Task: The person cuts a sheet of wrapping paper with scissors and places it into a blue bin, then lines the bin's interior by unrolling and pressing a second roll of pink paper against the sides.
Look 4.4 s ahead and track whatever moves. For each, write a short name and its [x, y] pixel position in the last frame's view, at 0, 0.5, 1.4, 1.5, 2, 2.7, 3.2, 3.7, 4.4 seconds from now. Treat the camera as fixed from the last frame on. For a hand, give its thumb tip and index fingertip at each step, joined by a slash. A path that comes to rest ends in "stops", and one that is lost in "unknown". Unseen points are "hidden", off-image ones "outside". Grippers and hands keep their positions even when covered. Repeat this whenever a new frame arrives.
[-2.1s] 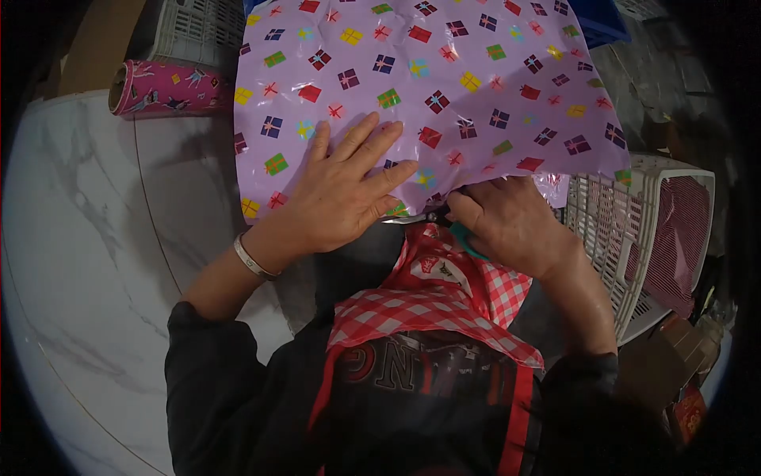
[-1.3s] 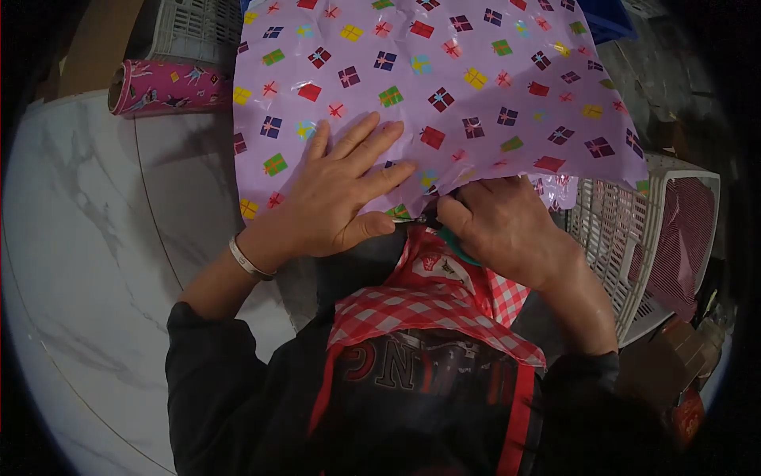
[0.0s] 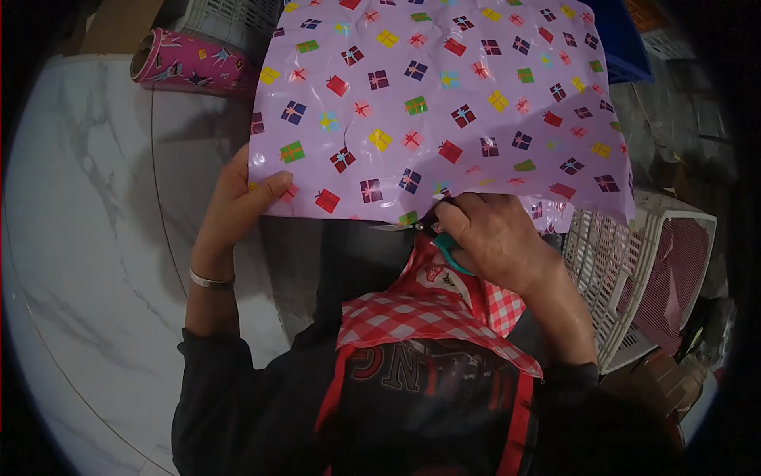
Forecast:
green-handled scissors: [429, 231] [430, 234] [417, 235] [415, 233] [422, 235] [413, 237] [405, 237] [409, 241] [406, 248]
large lilac gift-print wrapping sheet: [434, 109] [431, 110] [430, 108] [432, 108] [429, 108] [432, 108] [428, 109] [420, 102] [391, 130]
left hand: [287, 175]/[284, 149] [288, 181]/[285, 149] [302, 201]/[291, 152] [304, 206]/[291, 149] [277, 206]/[286, 179] [301, 208]/[311, 182] [276, 202]/[292, 176] [357, 258]/[342, 205] [277, 183]/[263, 160]
right hand: [456, 226]/[450, 212] [456, 247]/[447, 225] [431, 251]/[431, 219] [425, 253]/[430, 219] [438, 248]/[432, 220] [428, 259]/[430, 224] [416, 263]/[419, 221] [414, 278]/[423, 220] [410, 267]/[417, 229]

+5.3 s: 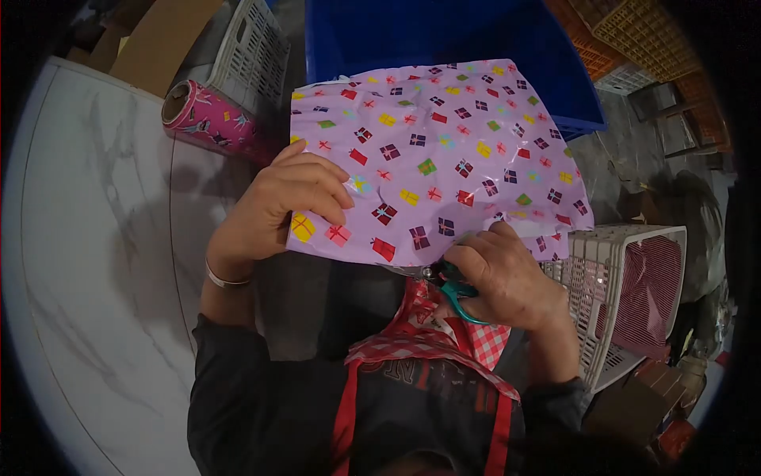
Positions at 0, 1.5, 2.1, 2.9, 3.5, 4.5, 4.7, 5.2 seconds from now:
green-handled scissors: [444, 281] [415, 289] [410, 291] [400, 293] [387, 297] [341, 306] [364, 279] [601, 284]
large lilac gift-print wrapping sheet: [430, 167] [418, 168] [423, 161] [419, 159] [416, 165] [460, 177] [486, 165] [469, 167]
left hand: [336, 237]/[335, 225] [332, 246]/[337, 240] [331, 246]/[341, 242] [328, 247]/[344, 246] [335, 256]/[348, 253] [337, 269]/[340, 245] [321, 266]/[333, 238] [323, 230]/[328, 224]
right hand: [444, 315]/[450, 259] [419, 321]/[423, 263] [410, 320]/[422, 262] [401, 325]/[414, 270] [394, 322]/[397, 270] [385, 310]/[395, 293] [427, 288]/[438, 270] [604, 295]/[618, 291]

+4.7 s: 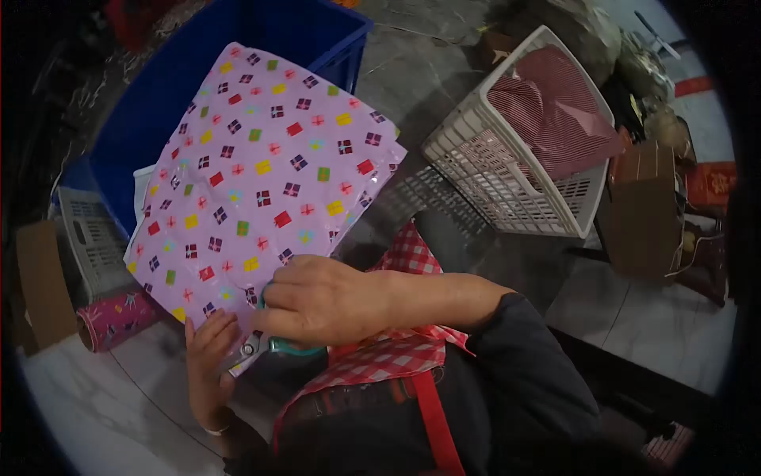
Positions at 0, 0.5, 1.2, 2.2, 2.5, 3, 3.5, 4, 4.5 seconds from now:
green-handled scissors: [269, 345] [492, 123] [503, 97] [485, 170] stops
large lilac gift-print wrapping sheet: [256, 190] [267, 188] [255, 189] [248, 239] [244, 238] [253, 200] [181, 155] [148, 205] [215, 221]
lilac gift-print paper offcut: hidden [282, 183] [261, 178] [576, 82] [528, 121] [473, 166] hidden hidden hidden
left hand: [245, 359]/[235, 336] [225, 337]/[222, 332] [225, 339]/[219, 333] [214, 340]/[194, 318] [196, 342]/[176, 317] [132, 281]/[118, 265] [138, 120]/[129, 90] [61, 307]/[53, 315] [213, 310]/[211, 290]
right hand: [284, 329]/[268, 319] [497, 134]/[507, 117] [453, 87]/[463, 83] [620, 178]/[617, 183] [528, 168]/[549, 152] [338, 139]/[331, 125] [204, 100]/[207, 85] [261, 41]/[256, 28] [275, 192]/[266, 189]

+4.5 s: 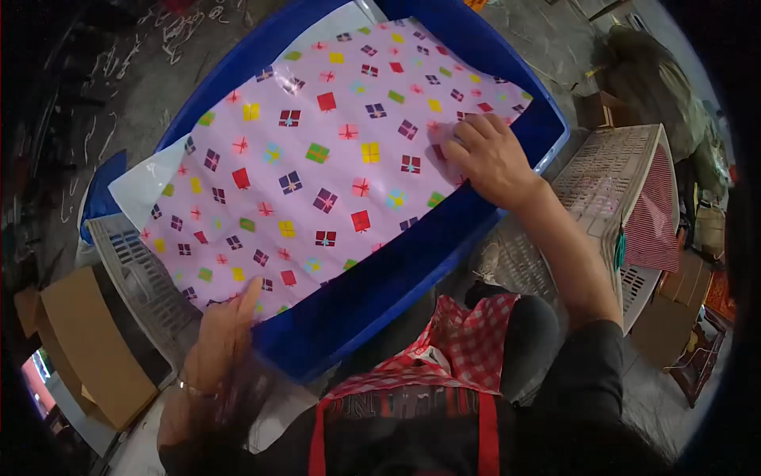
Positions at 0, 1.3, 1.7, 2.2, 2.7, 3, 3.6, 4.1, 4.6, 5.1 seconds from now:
large lilac gift-print wrapping sheet: [321, 161] [325, 130] [331, 135] [330, 136] [327, 147] [329, 154] [332, 153] stops
left hand: [245, 312]/[254, 278] [386, 118]/[375, 96] [431, 107]/[419, 81] [406, 86]/[405, 60] [371, 81]/[354, 62] [317, 165]/[309, 144] [242, 145]/[221, 139] [291, 147]/[273, 127] [346, 217]/[348, 190] [369, 188]/[370, 159]
right hand: [460, 161]/[448, 148] [514, 36]/[522, 31] [509, 40]/[517, 31] [507, 48]/[515, 37] [516, 51]/[517, 45] [529, 67]/[529, 65] [522, 52]/[522, 56] [531, 53]/[532, 59] [527, 49]/[527, 50] [554, 52]/[553, 69]

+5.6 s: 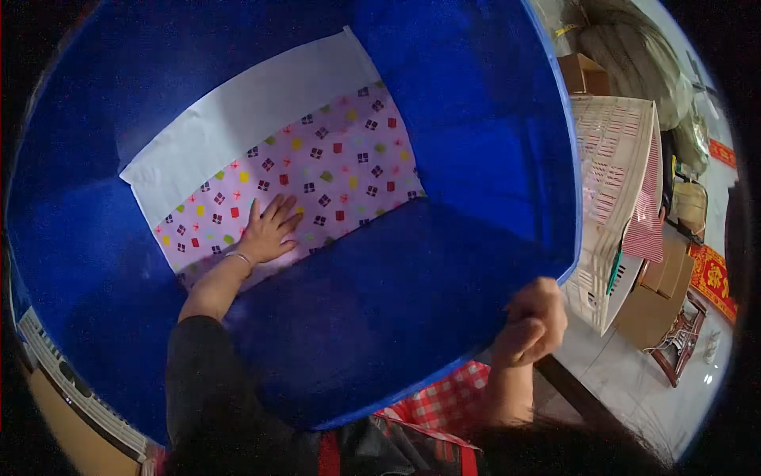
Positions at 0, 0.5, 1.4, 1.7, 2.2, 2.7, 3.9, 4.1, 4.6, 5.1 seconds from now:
left hand: [295, 245]/[299, 214] [359, 161]/[359, 135] [367, 79]/[359, 55] [354, 69]/[347, 43] [343, 46]/[332, 42] [350, 40]/[340, 38] [358, 59]/[354, 33] [359, 68]/[351, 32] [351, 68]/[348, 35] [362, 72]/[356, 38]
right hand: [531, 332]/[515, 304] [527, 204]/[574, 141] [526, 240]/[575, 169] [525, 242]/[577, 173] [525, 244]/[575, 175] [523, 246]/[576, 178] [526, 248]/[575, 178] stops

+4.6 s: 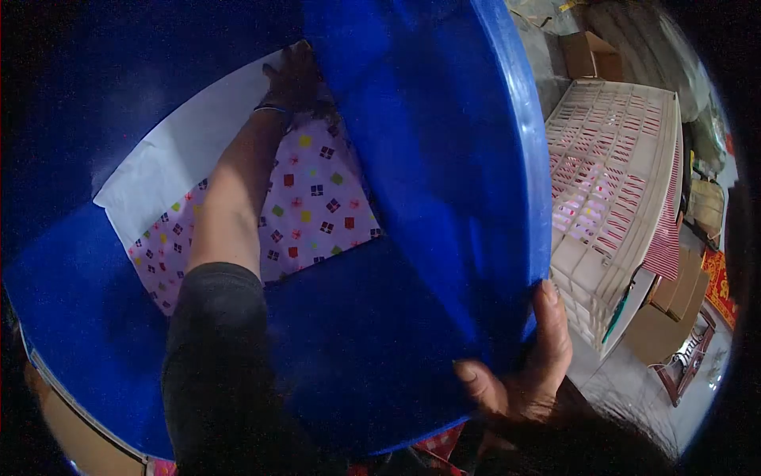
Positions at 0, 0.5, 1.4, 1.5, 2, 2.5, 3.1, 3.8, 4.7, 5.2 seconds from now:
left hand: [317, 84]/[312, 47] [319, 90]/[312, 50] [342, 138]/[333, 101] [342, 144]/[335, 112] [353, 158]/[344, 126] [357, 166]/[346, 131] [358, 172]/[347, 137] [367, 191]/[356, 153] [376, 205]/[360, 151] [366, 193]/[358, 158]
right hand: [443, 367]/[536, 284] [445, 368]/[536, 285] [455, 353]/[533, 269] [453, 352]/[531, 270] [453, 351]/[533, 269] [459, 342]/[534, 268] [466, 336]/[540, 269] unknown

